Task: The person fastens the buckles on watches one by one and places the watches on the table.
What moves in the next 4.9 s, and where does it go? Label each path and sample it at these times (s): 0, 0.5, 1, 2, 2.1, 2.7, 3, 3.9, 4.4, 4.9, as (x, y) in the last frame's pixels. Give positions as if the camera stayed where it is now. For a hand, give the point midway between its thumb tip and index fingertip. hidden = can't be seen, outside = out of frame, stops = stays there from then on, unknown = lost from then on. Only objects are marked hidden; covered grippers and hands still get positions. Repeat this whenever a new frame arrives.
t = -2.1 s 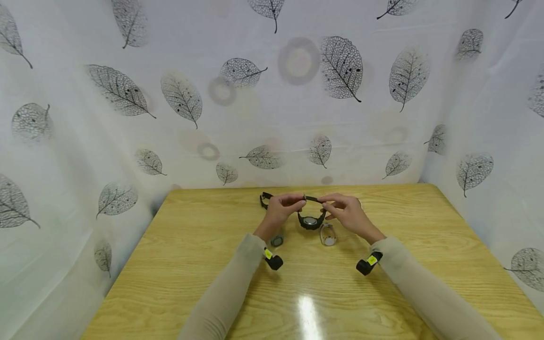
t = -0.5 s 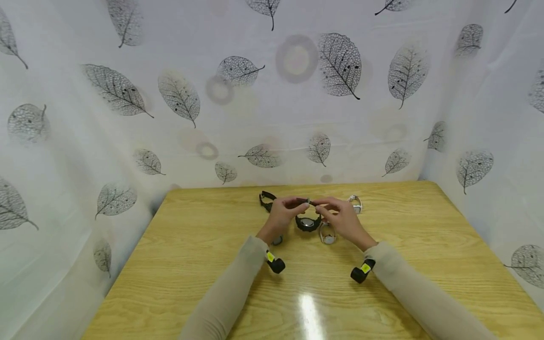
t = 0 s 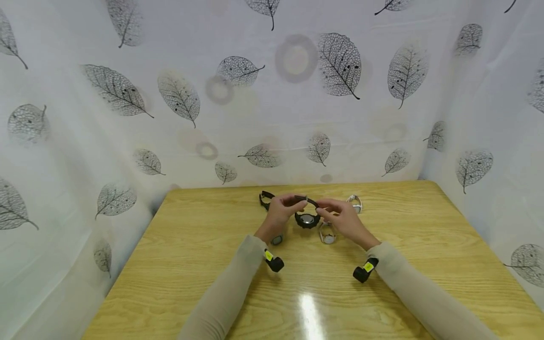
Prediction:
right hand: (316, 208) (314, 209) (314, 209) (296, 197) (296, 198) (301, 195) (304, 196) (317, 189) stops

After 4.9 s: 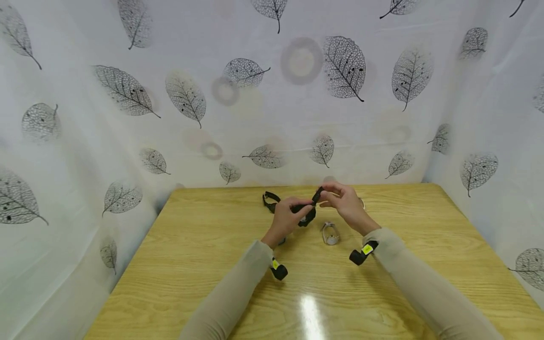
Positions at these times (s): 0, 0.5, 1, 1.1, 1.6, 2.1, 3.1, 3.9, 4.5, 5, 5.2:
left hand: (312, 204) (310, 203) (309, 202) (309, 201) (309, 202) (303, 199) (300, 202) (301, 201) (308, 206) stops
right hand: (320, 190) (315, 194) (313, 198) (313, 198) (315, 194) (314, 192) (311, 205) (316, 204) (313, 207) (319, 199) (319, 195)

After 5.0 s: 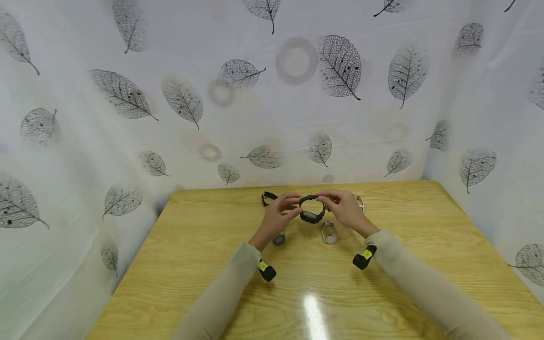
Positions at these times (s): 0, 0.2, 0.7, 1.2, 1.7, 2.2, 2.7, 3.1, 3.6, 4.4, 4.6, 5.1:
chunky black sports watch: (312, 211) (313, 209) (310, 207) (306, 202) (307, 195) (307, 197) stops
left hand: (303, 204) (302, 206) (301, 204) (297, 198) (298, 191) (300, 192) (303, 195) (304, 194) (305, 194) (295, 188) (291, 188) (273, 185)
right hand: (317, 198) (317, 195) (317, 192) (318, 197) (317, 189) (316, 192) (318, 194) (320, 195) (320, 195) (319, 188) (317, 188) (300, 182)

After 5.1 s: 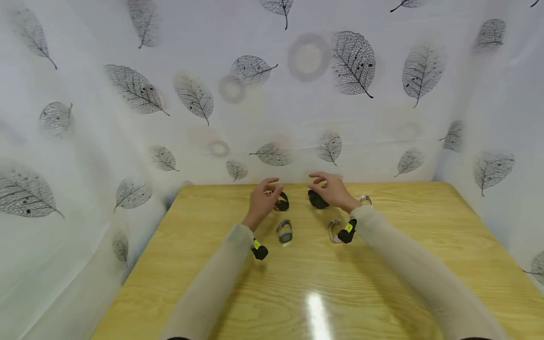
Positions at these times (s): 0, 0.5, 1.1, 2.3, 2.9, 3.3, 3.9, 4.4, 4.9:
left hand: (282, 183) (263, 185) (265, 191) (274, 197) (275, 198) (274, 198) (271, 190) (270, 188) (274, 191)
right hand: (308, 181) (290, 182) (284, 190) (282, 196) (283, 196) (283, 195) (280, 191) (286, 182) (296, 179)

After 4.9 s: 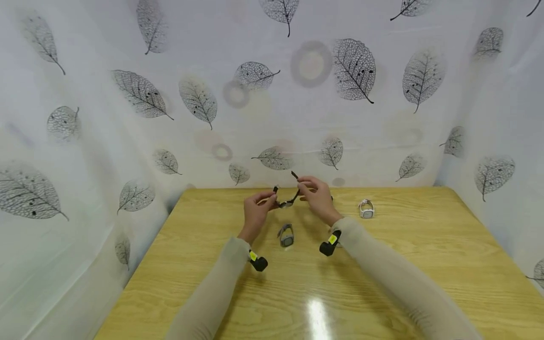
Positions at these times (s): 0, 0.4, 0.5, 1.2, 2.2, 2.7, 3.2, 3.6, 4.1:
slim black strap watch: (287, 200) (287, 203) (287, 204) (288, 209) (289, 213) (288, 214) (289, 214) (291, 215) (292, 218)
right hand: (297, 183) (298, 183) (299, 183) (298, 191) (296, 198) stops

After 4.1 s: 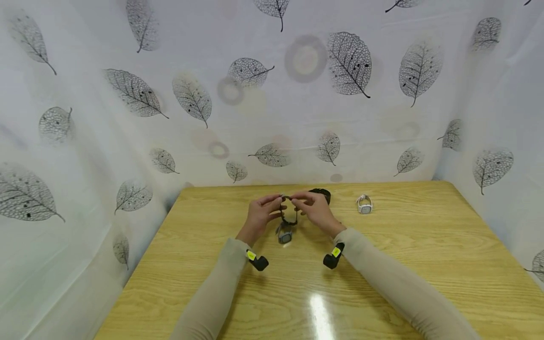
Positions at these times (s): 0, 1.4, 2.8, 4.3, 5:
right hand: (291, 199) (290, 204) (288, 202) (288, 206) (282, 192)

